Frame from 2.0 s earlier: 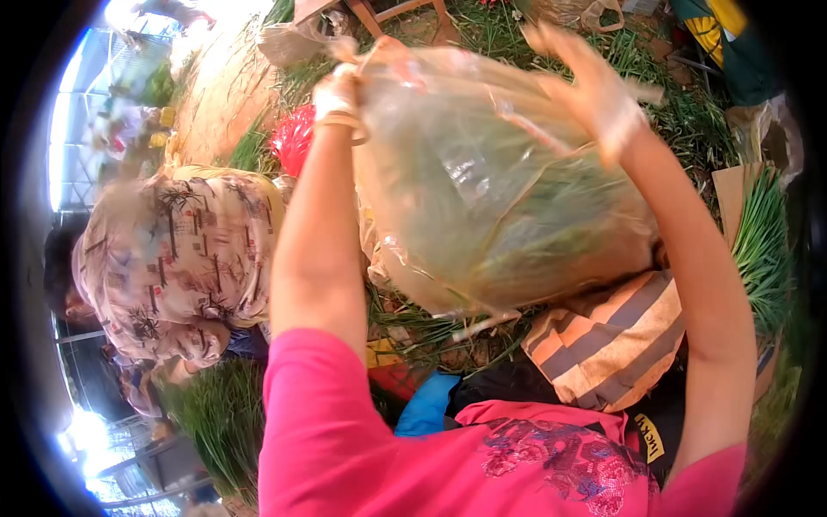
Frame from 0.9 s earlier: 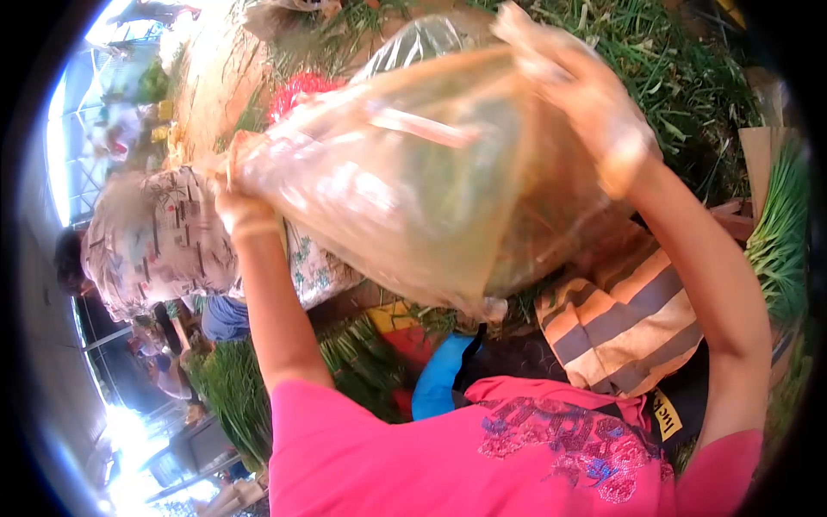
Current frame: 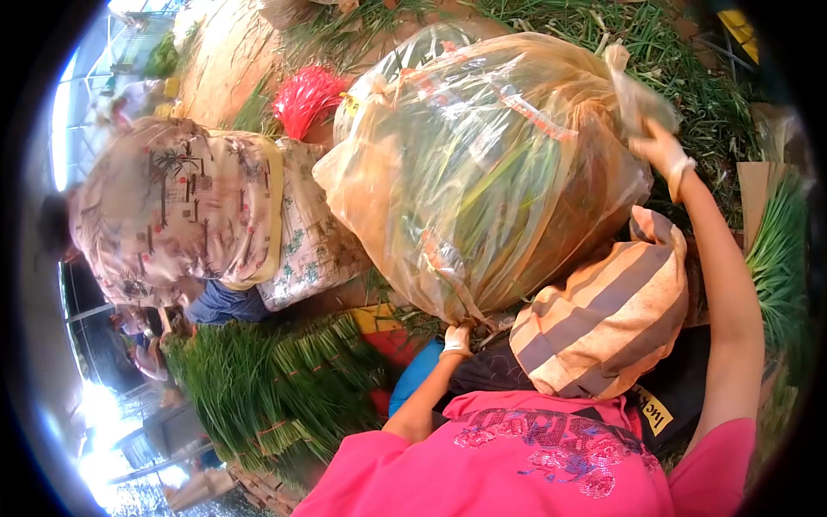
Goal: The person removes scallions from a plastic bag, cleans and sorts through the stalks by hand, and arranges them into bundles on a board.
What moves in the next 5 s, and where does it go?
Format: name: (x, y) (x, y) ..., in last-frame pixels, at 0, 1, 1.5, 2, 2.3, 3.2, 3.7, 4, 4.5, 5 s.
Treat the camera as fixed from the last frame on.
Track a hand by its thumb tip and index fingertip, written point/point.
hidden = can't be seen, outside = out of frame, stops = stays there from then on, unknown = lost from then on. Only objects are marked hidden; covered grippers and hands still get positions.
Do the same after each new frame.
translucent orange plastic bag: (485, 174) (343, 207) (165, 378) (170, 472) (133, 457) outside (707, 514) (761, 429) hidden hidden
large heap of scallions: (478, 181) (398, 193) (370, 218) (443, 227) (426, 186) stops
left hand: (473, 352)/(473, 321) (227, 309)/(240, 290) (108, 379)/(113, 333) unknown

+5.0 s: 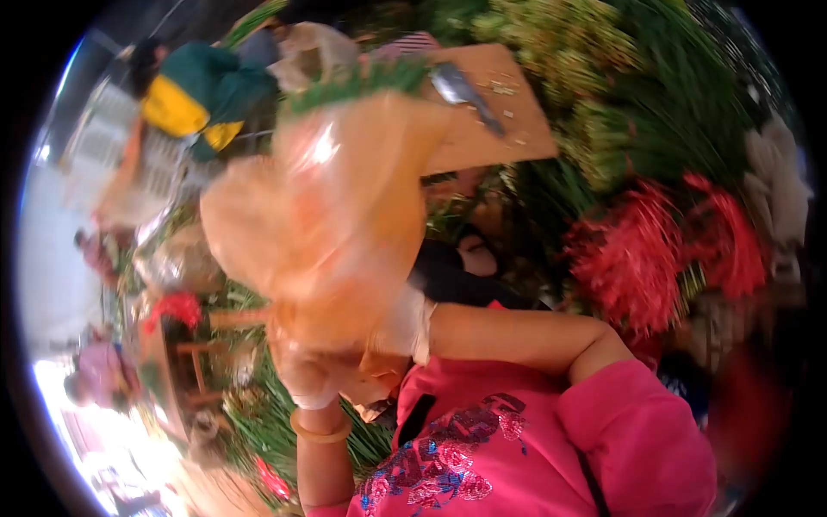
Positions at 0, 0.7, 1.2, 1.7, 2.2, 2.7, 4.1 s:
translucent orange plastic bag: (329, 220) (738, 388) (710, 345) (710, 340) hidden hidden hidden
bunch of scallions: hidden hidden hidden hidden hidden (316, 480) (291, 444)
left hand: (311, 327)/(293, 297) (546, 259)/(539, 207) (226, 370)/(226, 353) (295, 435)/(298, 430) (300, 487)/(296, 482) (352, 480)/(342, 497) (345, 455)/(322, 460)
right hand: (328, 335)/(304, 292) (722, 391)/(732, 394) (677, 347)/(694, 351) (637, 363)/(646, 360) (626, 339)/(637, 337) (507, 248)/(512, 246) (328, 458)/(339, 453)

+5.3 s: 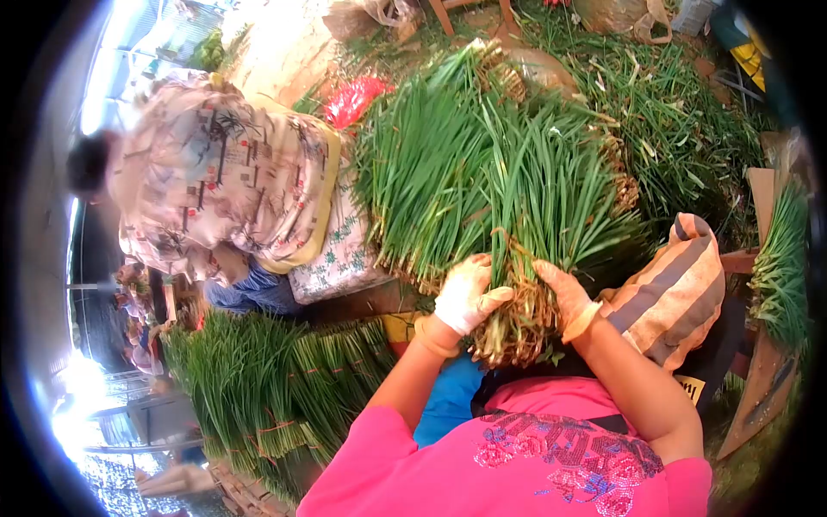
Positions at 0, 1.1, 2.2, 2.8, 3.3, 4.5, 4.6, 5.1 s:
bunch of scallions: (543, 233) (763, 375) hidden hidden hidden (729, 334) (714, 332) (732, 361)
left hand: (512, 287)/(503, 279) (745, 382)/(738, 373) unknown
right hand: (538, 262)/(518, 264) (730, 389)/(731, 370) unknown

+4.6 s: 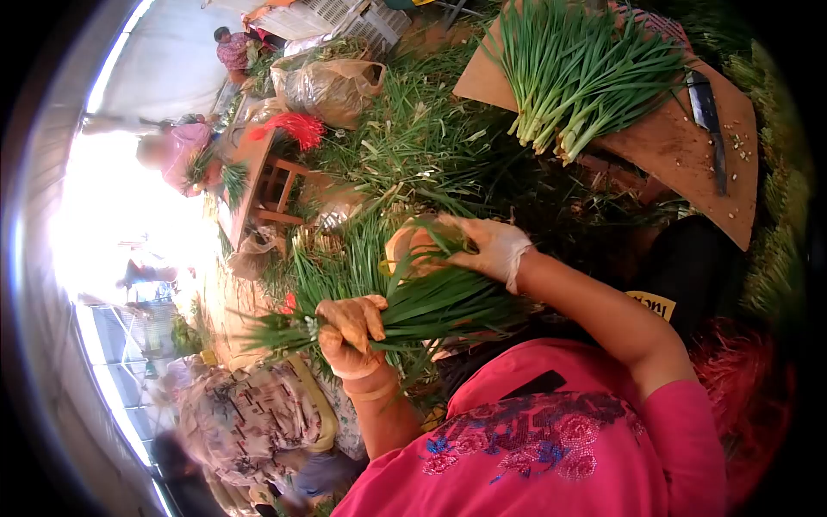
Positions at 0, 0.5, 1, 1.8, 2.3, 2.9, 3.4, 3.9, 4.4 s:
bunch of scallions: (426, 304) (426, 318) (415, 287) (403, 279) (409, 283) (388, 296) (384, 305) (373, 307) (416, 293)
left hand: (327, 334)/(346, 339) (320, 343)/(348, 357) (321, 316)/(336, 317) (318, 321)/(327, 318) (328, 327)/(333, 314) (308, 329)/(319, 322) (310, 331)/(319, 321) (310, 332)/(321, 323) (328, 329)/(336, 326)
right hand: (469, 257)/(467, 222) (479, 241)/(475, 215) (525, 291)/(523, 285) (565, 205)/(556, 212) (525, 250)/(511, 247) (450, 254)/(450, 239) (401, 156)/(404, 180) (387, 265)/(392, 267) (548, 173)/(546, 164)

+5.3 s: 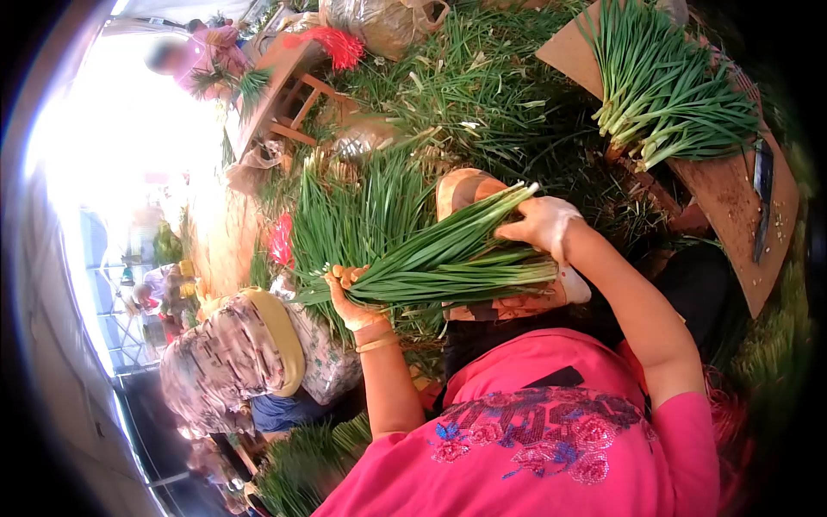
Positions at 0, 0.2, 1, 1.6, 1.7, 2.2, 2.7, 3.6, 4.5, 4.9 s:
bunch of scallions: (437, 258) (434, 261) (447, 253) (446, 255) (447, 254) (434, 257) (443, 250) (451, 251) (453, 260) (458, 267)
left hand: (325, 276)/(337, 277) (318, 280)/(331, 280) (347, 274)/(353, 264) (342, 275)/(350, 265) (343, 273)/(350, 263) (331, 269)/(341, 261) (337, 257)/(349, 261) (333, 254)/(346, 252) (350, 265)/(357, 263) (347, 270)/(355, 267)
right hand: (511, 239)/(509, 216) (482, 231)/(477, 205) (628, 214)/(633, 206) (603, 190)/(596, 204) (608, 204)/(609, 213) (520, 286)/(524, 292) (575, 249)/(556, 226) (521, 211)/(520, 203) (611, 216)/(602, 220) (559, 271)/(558, 266)

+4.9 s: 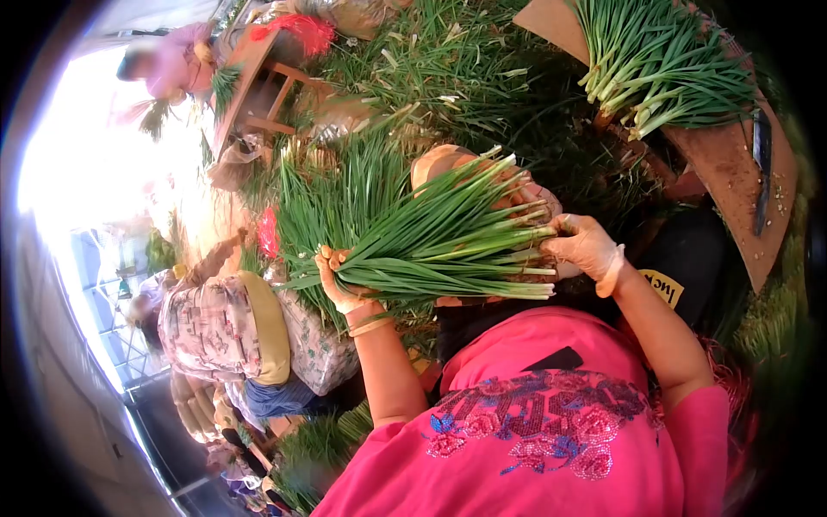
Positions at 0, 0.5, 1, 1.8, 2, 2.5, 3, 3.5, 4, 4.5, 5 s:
bunch of scallions: (433, 243) (427, 239) (416, 239) (418, 239) (420, 239) (421, 243) (416, 242) (432, 241) (428, 242) (430, 237) (424, 226)
left hand: (318, 255)/(327, 251) (326, 259)/(332, 254) (305, 261)/(314, 258) (300, 256)/(310, 251) (300, 255)/(310, 251) (304, 262)/(310, 257) (310, 258)/(308, 245) (335, 258)/(332, 248) (338, 280)/(349, 265) (336, 276)/(335, 259) (319, 257)/(332, 252)
right hand: (545, 241)/(544, 236) (724, 200)/(718, 195) (503, 232)/(496, 214) (634, 201)/(633, 197) (578, 209)/(562, 180) (612, 204)/(608, 193) (522, 242)/(515, 234) (651, 233)/(643, 194) (618, 196)/(599, 209) (642, 184)/(632, 173) (633, 169)/(615, 175)

